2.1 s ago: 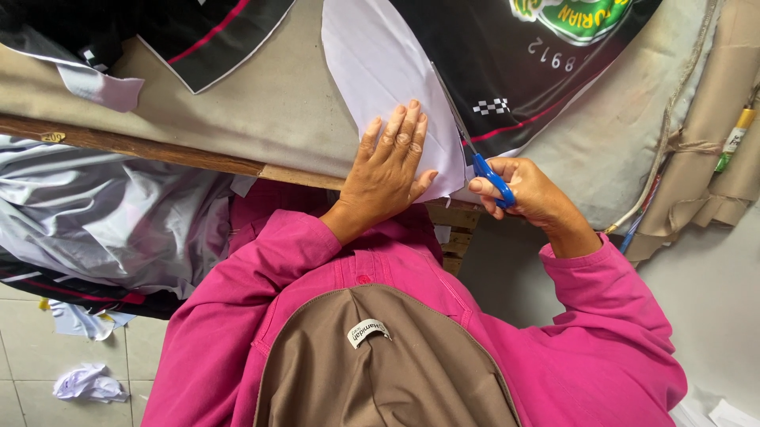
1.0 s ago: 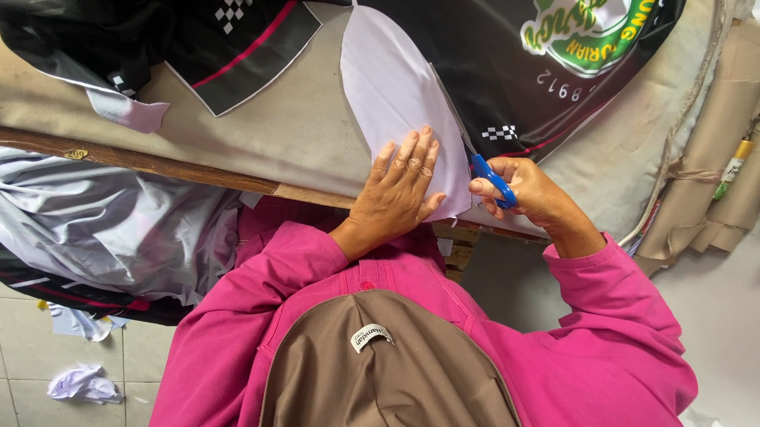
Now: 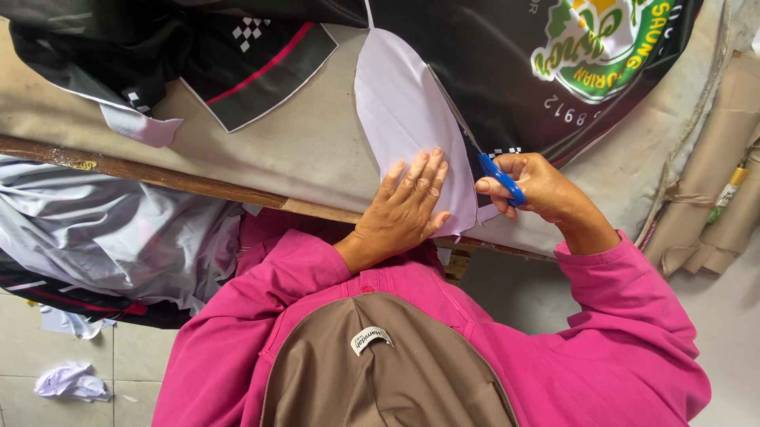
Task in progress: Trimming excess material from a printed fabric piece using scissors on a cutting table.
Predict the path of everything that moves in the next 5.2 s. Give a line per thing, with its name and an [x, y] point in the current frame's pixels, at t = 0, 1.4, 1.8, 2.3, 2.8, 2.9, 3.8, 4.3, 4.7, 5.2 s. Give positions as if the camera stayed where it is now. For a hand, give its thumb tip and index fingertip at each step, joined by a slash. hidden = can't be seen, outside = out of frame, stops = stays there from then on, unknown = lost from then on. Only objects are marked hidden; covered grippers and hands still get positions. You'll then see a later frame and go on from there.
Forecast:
blue-handled scissors: [486, 160] [493, 68] [491, 33] outside outside outside [525, 126] [631, 332] [680, 369] [692, 341]
black and pink printed jersey fabric: [475, 53] [475, 53] [475, 53] [475, 53] [475, 53] [475, 53] [475, 53] [475, 53] outside [431, 31]
leaf-shaped white fabric offcut: [413, 128] [413, 128] [413, 128] [413, 128] [413, 128] [413, 128] [425, 143] [504, 227] [546, 275] hidden
left hand: [449, 211]/[448, 164] [451, 206]/[453, 160] [452, 205]/[453, 160] [451, 203]/[451, 159] [450, 203]/[450, 159] [450, 202]/[450, 158] [443, 205]/[443, 202] [452, 239]/[462, 216] [253, 101]/[225, 75] [286, 173]/[269, 154]
right hand: [476, 186]/[488, 193] [478, 148]/[502, 150] [486, 134]/[510, 130] [499, 114]/[535, 97] [496, 105]/[532, 84] [498, 97]/[544, 65] [506, 185]/[509, 163] [545, 253]/[563, 243] [627, 290]/[619, 264] [567, 181]/[581, 185]

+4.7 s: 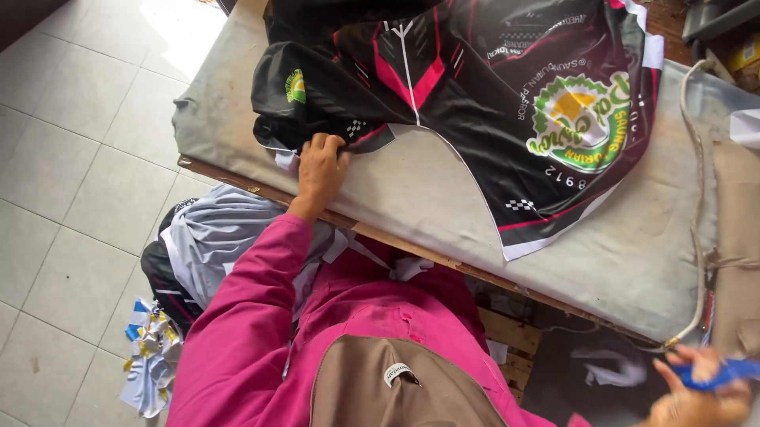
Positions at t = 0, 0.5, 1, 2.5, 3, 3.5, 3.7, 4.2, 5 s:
blue-handled scissors: [730, 371] [610, 216] [668, 230] hidden hidden [690, 248] stops
black and pink printed jersey fabric: [451, 95] [454, 121] [425, 109] [422, 148] [428, 62] outside [435, 28] [417, 76] [414, 74]
left hand: [351, 155]/[339, 141] [361, 178]/[355, 161] [220, 189]/[214, 186] [191, 231]/[237, 191] unknown
right hand: [715, 376]/[696, 348] [580, 226]/[597, 231] [649, 245]/[661, 255] [739, 219]/[711, 186] unknown

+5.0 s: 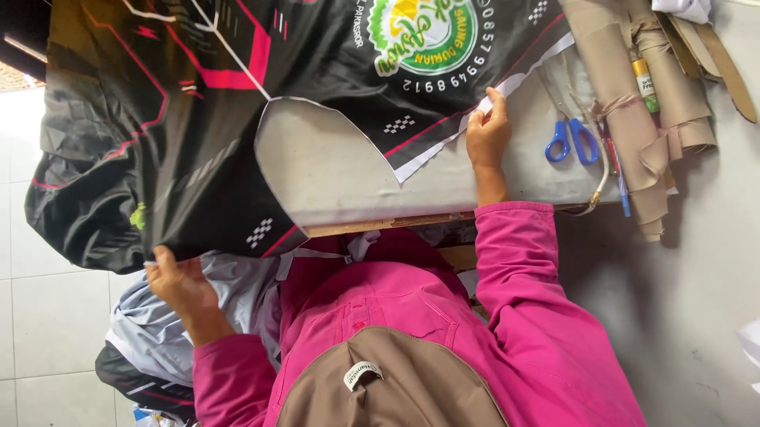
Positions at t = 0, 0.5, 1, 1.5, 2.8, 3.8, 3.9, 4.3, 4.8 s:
blue-handled scissors: [565, 120] [565, 120] [565, 120] [565, 120] [565, 120] [565, 120] [565, 120] [565, 121] [551, 145]
black and pink printed jersey fabric: [261, 65] [261, 76] [263, 156] [281, 142] [224, 133] [251, 146] [254, 154] [254, 157] [260, 161]
left hand: [159, 246]/[165, 254] [109, 308]/[89, 298] [79, 364]/[87, 362] [249, 115]/[213, 108] [375, 145]/[375, 143] [393, 140]/[383, 115] [423, 172]/[418, 140] [431, 195]/[438, 173] [427, 189]/[430, 172]
right hand: [482, 114]/[489, 90] [481, 128]/[483, 104] [522, 155]/[534, 131] [528, 153]/[534, 142] unknown

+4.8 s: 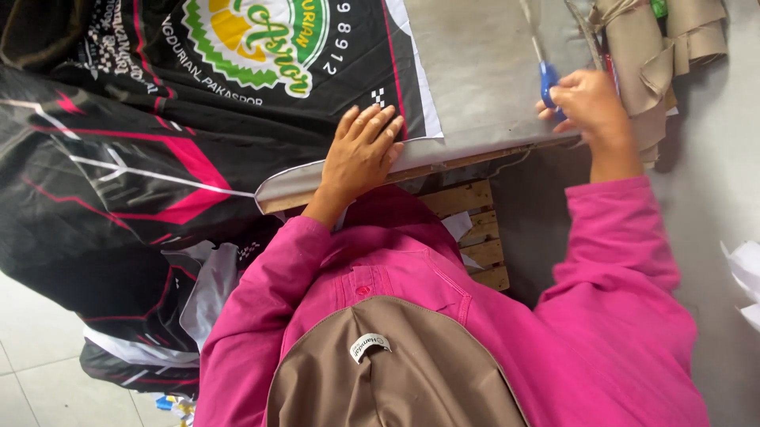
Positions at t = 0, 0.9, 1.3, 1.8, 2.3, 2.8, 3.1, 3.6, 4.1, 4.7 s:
blue-handled scissors: [545, 69] [429, 198] [431, 198] [432, 189] [433, 183] [429, 169] [429, 163] [427, 167] [427, 167] [426, 157]
black and pink printed jersey fabric: [184, 130] [204, 110] [203, 116] [202, 118] [201, 116] [204, 115] [204, 113] [203, 118] stops
left hand: [400, 141]/[402, 119] [396, 112]/[394, 77] [395, 113]/[394, 77] [395, 112]/[394, 77] [393, 112]/[391, 74] [396, 108]/[389, 70] [396, 108]/[387, 68] [398, 108]/[387, 68] [412, 118]/[385, 68] [411, 119]/[384, 66]
right hand: [549, 101]/[545, 99] [422, 218]/[426, 233] [423, 217]/[427, 230] [426, 205]/[425, 219] [423, 203]/[434, 218] [419, 186]/[430, 207] [418, 180]/[427, 195] [415, 184]/[426, 202] [414, 184]/[427, 202] [411, 172]/[423, 186]

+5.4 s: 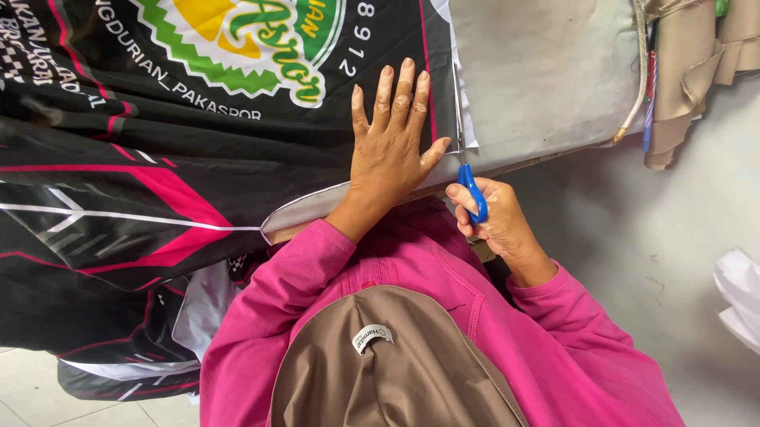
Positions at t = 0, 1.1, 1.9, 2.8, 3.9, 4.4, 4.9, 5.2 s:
blue-handled scissors: [463, 165] [465, 145] [466, 129] [493, 52] [475, 210] [448, 224] [440, 228] [434, 227]
black and pink printed jersey fabric: [184, 157] [181, 158] [184, 160] [142, 149] [185, 232] [178, 216] [183, 212] [178, 209]
left hand: [452, 137]/[425, 74] [449, 138]/[423, 75] [449, 139]/[424, 76] [434, 158]/[429, 144] [380, 170]/[372, 143] [370, 160]/[361, 123] stops
right hand: [449, 187]/[459, 202] [450, 167]/[458, 184] [451, 148]/[458, 169] [461, 79]/[476, 88] [484, 246]/[475, 232] [460, 253]/[456, 256] [442, 253]/[451, 261] [436, 253]/[438, 261]

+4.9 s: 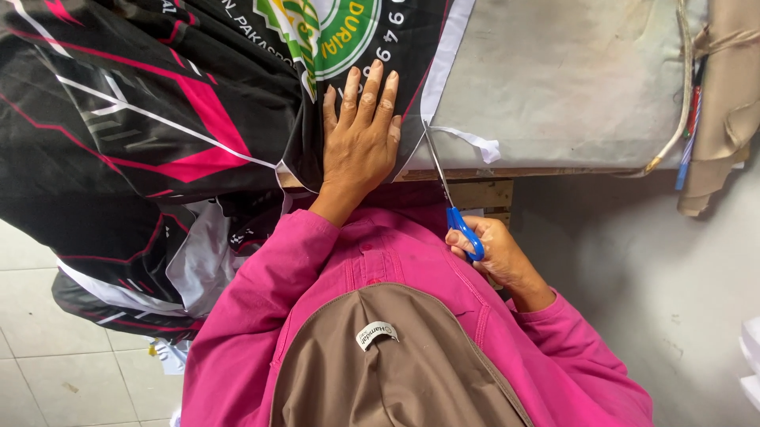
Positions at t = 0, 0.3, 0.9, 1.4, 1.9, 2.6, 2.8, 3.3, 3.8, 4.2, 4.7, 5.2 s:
blue-handled scissors: [451, 208] [445, 202] [439, 199] [433, 196] [424, 194] [414, 190] [413, 188] [406, 186] [401, 177] [397, 174] [392, 170] [396, 162]
black and pink printed jersey fabric: [214, 113] [210, 109] [204, 104] [200, 105] [196, 103] [195, 101] [193, 98] [195, 99] [192, 98] stops
right hand: [448, 233]/[455, 245] [441, 228]/[443, 239] [432, 223]/[434, 236] [426, 220]/[426, 234] [415, 217]/[415, 232] [401, 209]/[401, 226] [398, 207]/[398, 224] [391, 203]/[390, 221] [385, 189]/[379, 208] [381, 184]/[373, 203] [379, 177]/[369, 199] [386, 168]/[373, 191]

